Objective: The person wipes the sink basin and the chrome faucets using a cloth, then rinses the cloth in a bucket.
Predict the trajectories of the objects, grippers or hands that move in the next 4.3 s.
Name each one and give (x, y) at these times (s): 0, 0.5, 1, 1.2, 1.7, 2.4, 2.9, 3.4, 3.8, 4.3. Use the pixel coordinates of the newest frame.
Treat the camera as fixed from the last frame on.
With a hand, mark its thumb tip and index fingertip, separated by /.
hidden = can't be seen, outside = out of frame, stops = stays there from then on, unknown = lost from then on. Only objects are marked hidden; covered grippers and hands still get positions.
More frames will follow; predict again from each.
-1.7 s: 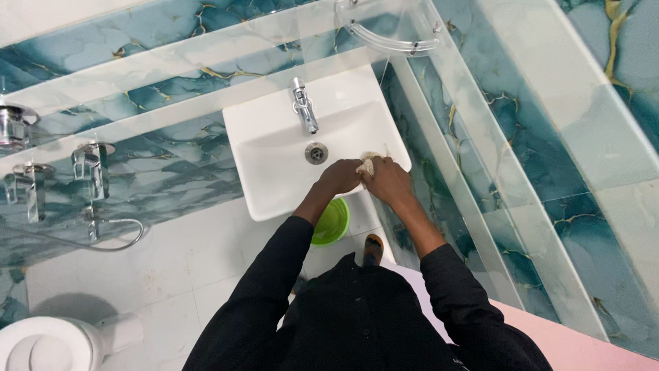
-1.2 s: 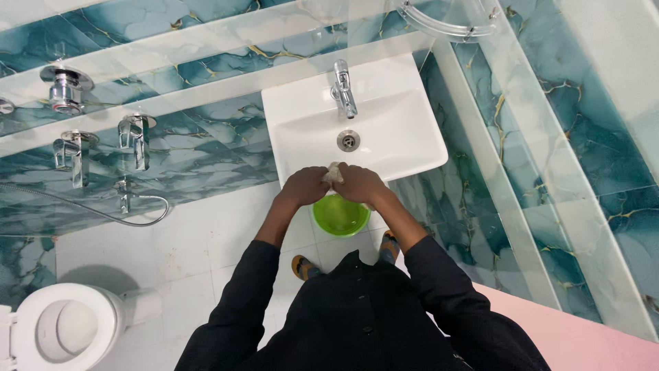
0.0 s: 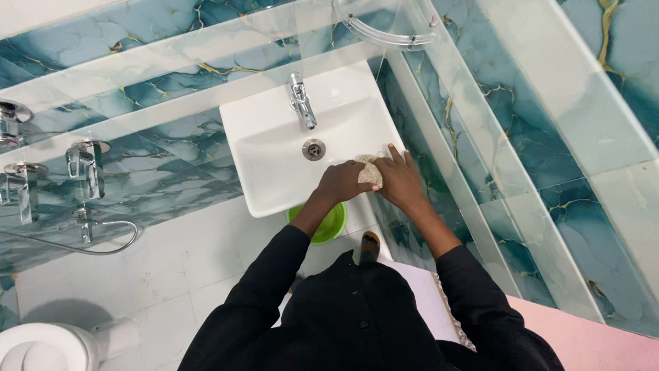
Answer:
beige cleaning cloth: (370, 173) (318, 189) (281, 200) (298, 198) (350, 185) (285, 197) (268, 172) (262, 153) (279, 199) (266, 167)
left hand: (376, 189)/(363, 165) (318, 204)/(311, 185) (283, 219)/(277, 194) (300, 216)/(293, 191) (344, 200)/(342, 183) (284, 218)/(279, 190) (268, 185)/(255, 163) (260, 167)/(250, 150) (283, 218)/(273, 194) (270, 179)/(254, 165)
right hand: (372, 190)/(375, 161) (321, 204)/(320, 178) (286, 215)/(283, 192) (302, 215)/(300, 189) (350, 207)/(350, 175) (288, 224)/(285, 185) (265, 187)/(264, 158) (258, 170)/(264, 142) (279, 216)/(285, 189) (267, 173)/(272, 159)

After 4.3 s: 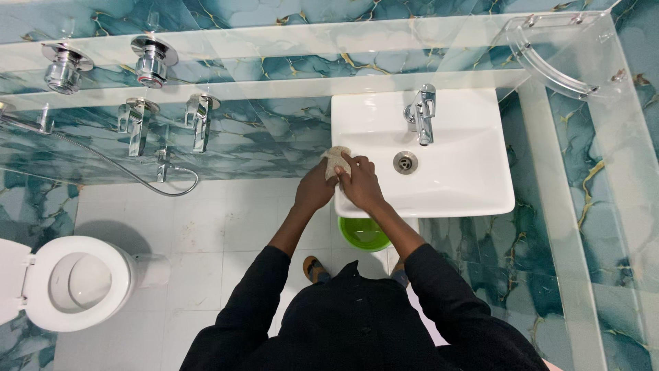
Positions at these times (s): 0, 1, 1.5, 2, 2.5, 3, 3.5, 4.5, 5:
beige cleaning cloth: (337, 162) (374, 154) (364, 154) (343, 146) (394, 161) (413, 165) (388, 181) (431, 191) (389, 202)
left hand: (337, 175)/(324, 156) (371, 162)/(364, 151) (358, 157)/(356, 150) (339, 156)/(337, 143) (383, 176)/(384, 154) (397, 177)/(408, 161) (377, 192)/(380, 185) (424, 201)/(425, 189) (380, 208)/(382, 191)
right hand: (338, 169)/(344, 156) (382, 161)/(385, 150) (358, 165)/(361, 140) (350, 163)/(348, 140) (402, 162)/(398, 152) (419, 175)/(422, 159) (394, 190)/(396, 170) (437, 200)/(447, 189) (393, 213)/(400, 200)

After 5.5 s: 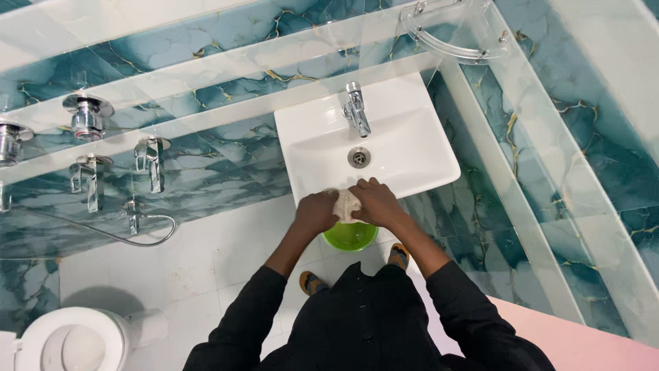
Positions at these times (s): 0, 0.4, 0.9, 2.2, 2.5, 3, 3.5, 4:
beige cleaning cloth: (346, 205) (399, 189) (362, 102) (348, 85) (349, 95) (350, 98) (347, 105) (345, 93)
left hand: (336, 217)/(336, 196) (390, 201)/(393, 177) (354, 122)/(346, 89) (339, 99)/(331, 85) (341, 109)/(332, 93) (340, 108)/(332, 93) (339, 119)/(331, 103) (336, 108)/(328, 90)
right hand: (355, 218)/(351, 193) (406, 198)/(404, 174) (376, 117)/(367, 83) (355, 90)/(361, 77) (356, 103)/(360, 83) (357, 102)/(362, 84) (359, 112)/(360, 91) (356, 98)/(356, 77)

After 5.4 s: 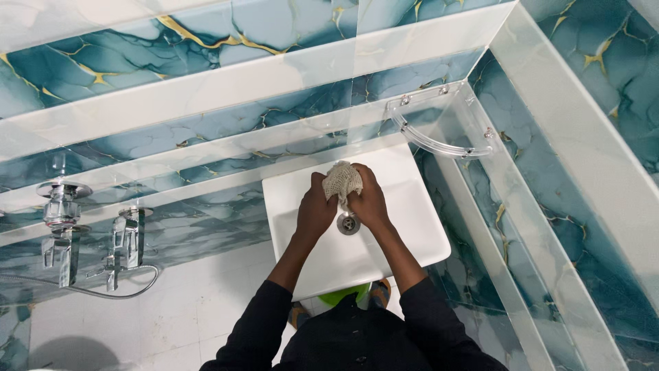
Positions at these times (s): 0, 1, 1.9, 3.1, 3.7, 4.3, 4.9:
beige cleaning cloth: (342, 181) (348, 206) (347, 200) (345, 209) (343, 198) (349, 214) (345, 205)
left hand: (335, 194)/(325, 181) (339, 217)/(331, 199) (337, 211)/(331, 186) (336, 200)/(335, 202) (333, 186)/(330, 187) (339, 208)/(337, 206) (334, 194)/(334, 196)
right hand: (354, 191)/(352, 165) (359, 218)/(357, 189) (351, 208)/(349, 177) (354, 200)/(353, 189) (352, 186)/(350, 180) (361, 214)/(360, 202) (354, 198)/(354, 187)

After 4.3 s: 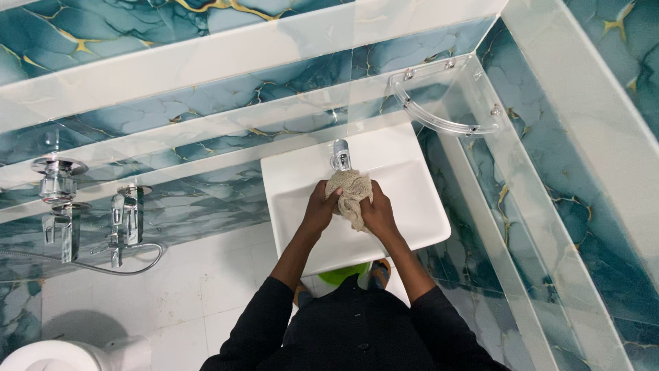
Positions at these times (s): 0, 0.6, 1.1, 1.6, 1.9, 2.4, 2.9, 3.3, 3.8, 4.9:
beige cleaning cloth: (350, 194) (346, 185) (350, 199) (353, 160) (332, 145) (330, 133) (327, 146) (326, 156) (329, 154) (330, 152)
left hand: (340, 188)/(338, 187) (335, 174)/(335, 176) (341, 194)/(338, 189) (355, 174)/(337, 152) (340, 152)/(319, 133) (337, 139)/(329, 127) (328, 141)/(322, 139) (326, 154)/(317, 159) (328, 138)/(320, 140) (323, 156)/(319, 150)
right hand: (362, 194)/(361, 182) (355, 178)/(355, 166) (361, 198)/(362, 182) (366, 168)/(374, 137) (340, 152)/(342, 133) (339, 122)/(336, 129) (350, 136)/(351, 137) (349, 141)/(346, 135) (356, 163)/(354, 166) (355, 165)/(348, 176)

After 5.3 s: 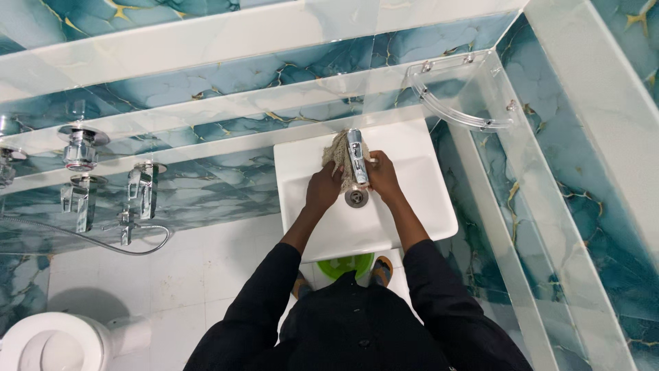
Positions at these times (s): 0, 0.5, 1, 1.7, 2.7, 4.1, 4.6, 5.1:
beige cleaning cloth: (340, 158) (341, 155) (337, 163) (355, 143) (350, 165) (348, 145) (353, 174) (344, 144)
left hand: (341, 168)/(335, 167) (338, 154)/(335, 148) (341, 188)/(338, 180) (352, 174)/(347, 156) (339, 174)/(350, 153) (346, 144)/(348, 124) (343, 178)/(344, 154) (340, 144)/(332, 125)
right hand: (364, 158)/(363, 159) (350, 179)/(349, 183) (369, 145)/(369, 145) (359, 139)/(364, 129) (357, 158)/(363, 147) (357, 131)/(358, 116) (360, 164)/(365, 153) (350, 128)/(357, 118)

